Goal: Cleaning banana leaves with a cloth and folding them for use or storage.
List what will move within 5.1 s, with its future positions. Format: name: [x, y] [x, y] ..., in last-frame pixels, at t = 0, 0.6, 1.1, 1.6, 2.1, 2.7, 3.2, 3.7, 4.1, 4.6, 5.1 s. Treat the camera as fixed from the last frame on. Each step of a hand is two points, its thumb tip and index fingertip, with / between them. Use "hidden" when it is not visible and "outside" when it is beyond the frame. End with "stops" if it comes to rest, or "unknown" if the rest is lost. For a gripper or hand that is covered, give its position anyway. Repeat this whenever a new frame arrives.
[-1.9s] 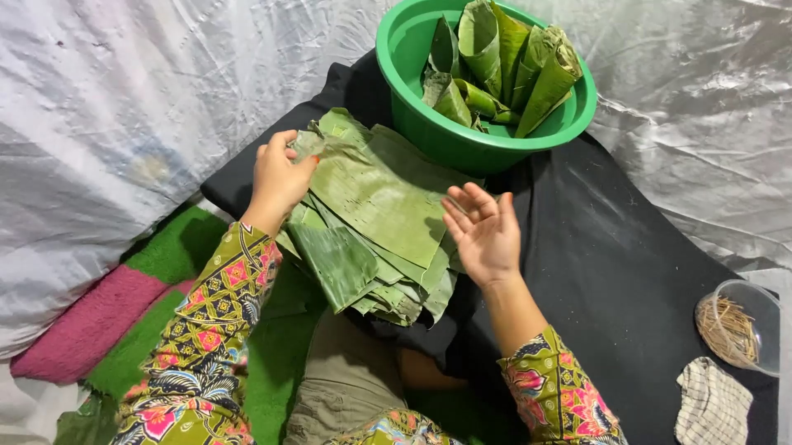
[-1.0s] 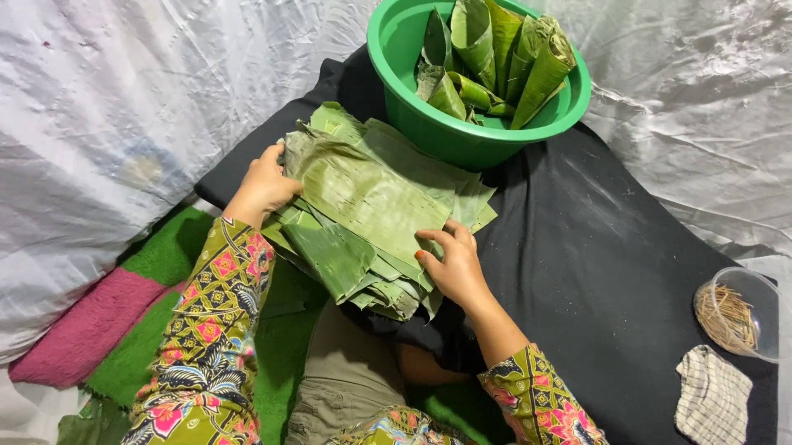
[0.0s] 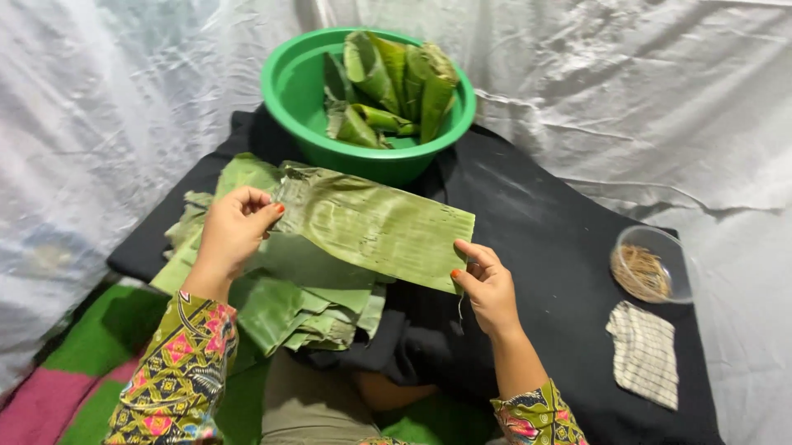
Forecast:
narrow banana leaf piece: [377, 229] [486, 248] [523, 253] [515, 249] [515, 248] [515, 247] [524, 251] [516, 251] [523, 252] [515, 252] [514, 253]
white checkered cloth: [643, 354] [643, 354] [643, 354] [643, 339] [633, 328] [555, 241] [494, 234] [555, 248] [502, 234] [552, 245] [561, 242]
left hand: [280, 209]/[272, 207] [397, 234]/[395, 224] [456, 239]/[452, 232] [454, 233]/[447, 227] [452, 233]/[445, 215] [453, 241]/[462, 224] [450, 246]/[460, 230] stops
right hand: [452, 274]/[459, 241] [557, 301]/[576, 270] [585, 288]/[601, 262] [599, 312]/[623, 293] [608, 321]/[628, 307] [541, 260]/[555, 237] [472, 253]/[475, 229] [541, 254]/[549, 235] [489, 244]/[499, 222] [534, 250]/[549, 232] [547, 246]/[557, 230]

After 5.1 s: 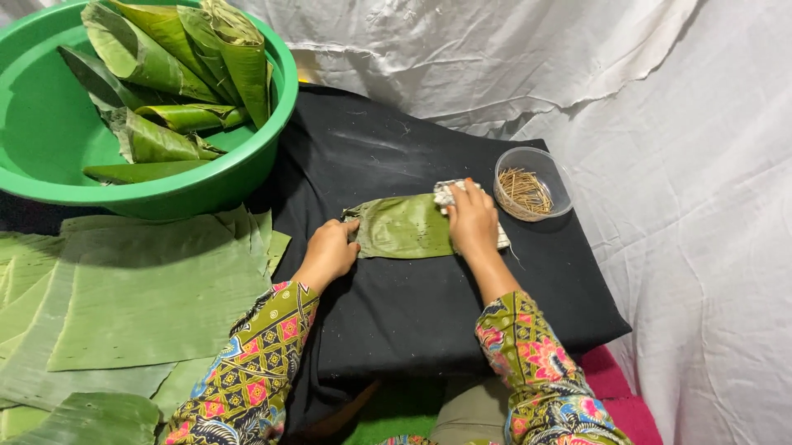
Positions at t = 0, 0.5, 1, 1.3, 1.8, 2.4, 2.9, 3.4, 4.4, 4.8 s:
narrow banana leaf piece: [422, 226] [437, 221] [422, 226] [422, 227] [430, 226] [423, 228] [427, 226] [422, 225] [425, 224] [418, 223]
white checkered cloth: [465, 208] [401, 224] [464, 217] [465, 211] [417, 219] [472, 213] [428, 227] [444, 228] [388, 210] [364, 205]
left hand: [355, 247]/[357, 223] [356, 248]/[359, 224] [354, 246]/[357, 222] [355, 246]/[358, 223] [353, 246]/[357, 223] [352, 240]/[355, 215] [348, 242]/[355, 220] [404, 247]/[414, 236] [420, 228]/[415, 208] [379, 219]/[386, 205]
right hand: [449, 206]/[453, 187] [396, 229]/[404, 199] [453, 215]/[466, 193] [456, 207]/[456, 193] [412, 244]/[406, 215] [458, 218]/[462, 199] [436, 221]/[444, 204] [490, 235]/[489, 224] stops

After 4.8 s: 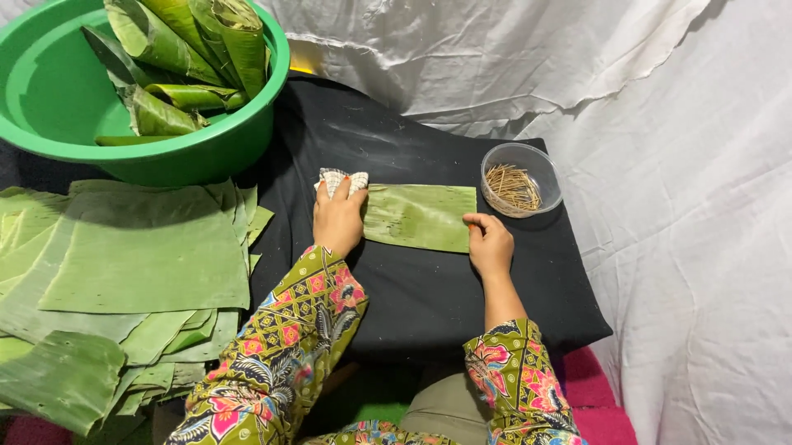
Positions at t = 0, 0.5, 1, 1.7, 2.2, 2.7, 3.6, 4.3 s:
white checkered cloth: [342, 192] [408, 205] [365, 198] [410, 190] [372, 194] [349, 187] [358, 191] [408, 206]
left hand: [356, 206]/[365, 194] [431, 222]/[436, 205] [392, 218]/[391, 199] [421, 211]/[434, 186] [405, 220]/[396, 197] [362, 205]/[374, 182] [387, 214]/[384, 197] [427, 221]/[438, 206]

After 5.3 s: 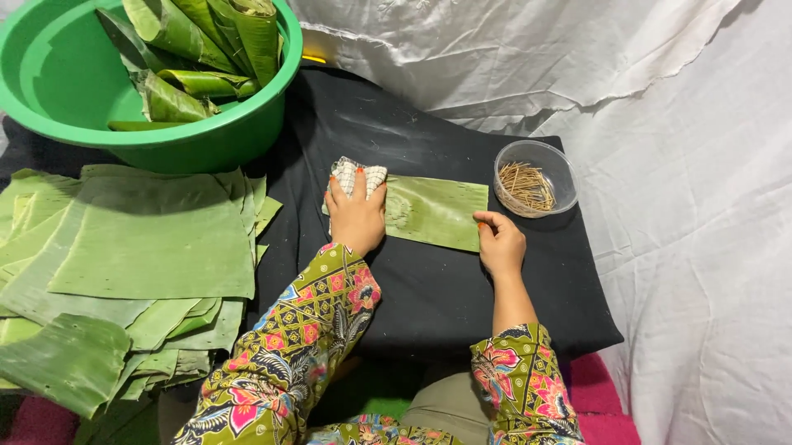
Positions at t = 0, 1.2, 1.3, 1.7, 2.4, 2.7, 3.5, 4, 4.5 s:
narrow banana leaf piece: [406, 208] [408, 210] [408, 208] [404, 209] [405, 218] [409, 230] [404, 231] [403, 229] [409, 230]
white checkered cloth: [356, 185] [290, 180] [286, 182] [286, 182] [286, 182] [286, 182] [286, 182] [286, 182] [295, 179]
left hand: [382, 205]/[383, 187] [343, 221]/[347, 204] [340, 215]/[343, 206] [340, 205]/[342, 204] [338, 200]/[338, 199] [329, 200]/[334, 197] [326, 212]/[333, 185] [328, 214]/[334, 187] [303, 196]/[299, 173]
right hand: [481, 229]/[475, 218] [467, 231]/[472, 212] [455, 237]/[470, 208] [449, 267]/[457, 225] [488, 261]/[484, 254] [502, 253]/[497, 249] [482, 229]/[502, 208] [475, 241]/[475, 223] [490, 241]/[475, 224]

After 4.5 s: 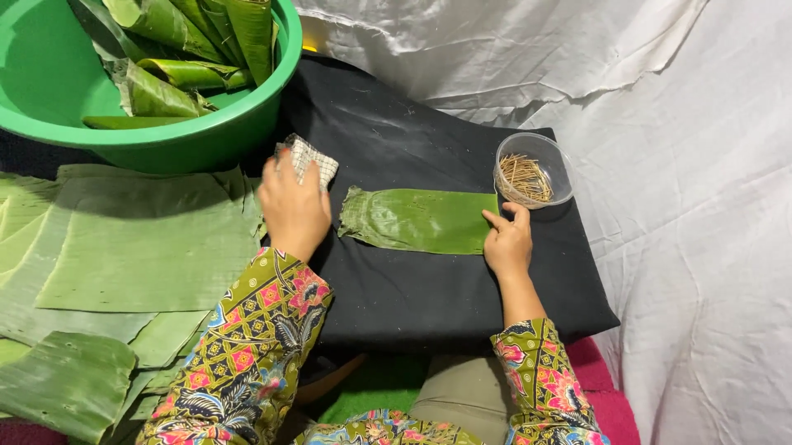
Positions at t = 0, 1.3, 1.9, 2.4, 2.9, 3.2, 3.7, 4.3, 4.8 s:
white checkered cloth: [306, 173] [438, 200] [393, 200] [374, 194] [431, 207] [393, 203] [412, 198] [403, 205] [376, 189]
left hand: [318, 190]/[313, 166] [465, 223]/[457, 194] [418, 222]/[404, 195] [387, 202]/[384, 185] [461, 233]/[458, 208] [418, 225]/[415, 203] [442, 207]/[430, 184] [433, 221]/[420, 196] [389, 194]/[390, 180]
right hand: [498, 230]/[483, 213] [484, 220]/[484, 213] stops

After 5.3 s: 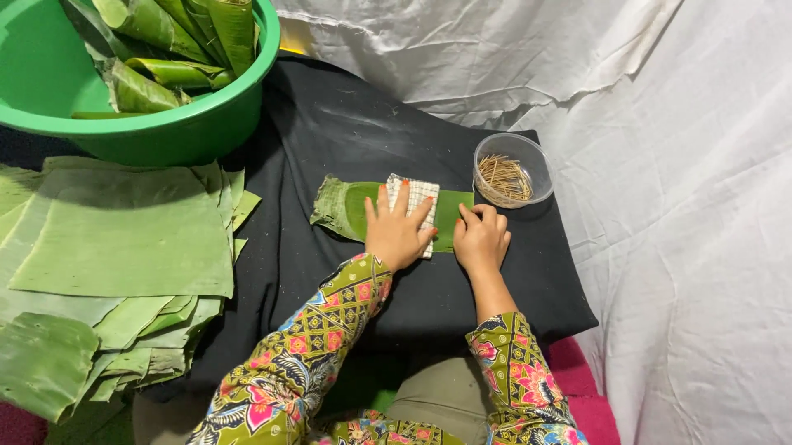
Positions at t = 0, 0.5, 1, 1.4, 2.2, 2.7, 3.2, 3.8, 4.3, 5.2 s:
white checkered cloth: [412, 210] [346, 200] [413, 209] [381, 208] [388, 199] [394, 222] [386, 212] [442, 210] [379, 198] [428, 210]
left hand: [434, 229]/[428, 203] [366, 215]/[360, 191] [428, 222]/[429, 198] [402, 227]/[395, 202] [406, 215]/[402, 186] [330, 211]/[329, 189] [325, 215]/[330, 196] [322, 216]/[327, 199] stops
right hand: [462, 222]/[459, 211] [460, 220]/[459, 212] [460, 220]/[460, 212] [461, 223]/[460, 212] [462, 223]/[462, 212] [459, 223]/[460, 219] [365, 210]/[378, 186] [430, 211]/[432, 192] [370, 201]/[366, 179] [415, 213]/[420, 189]

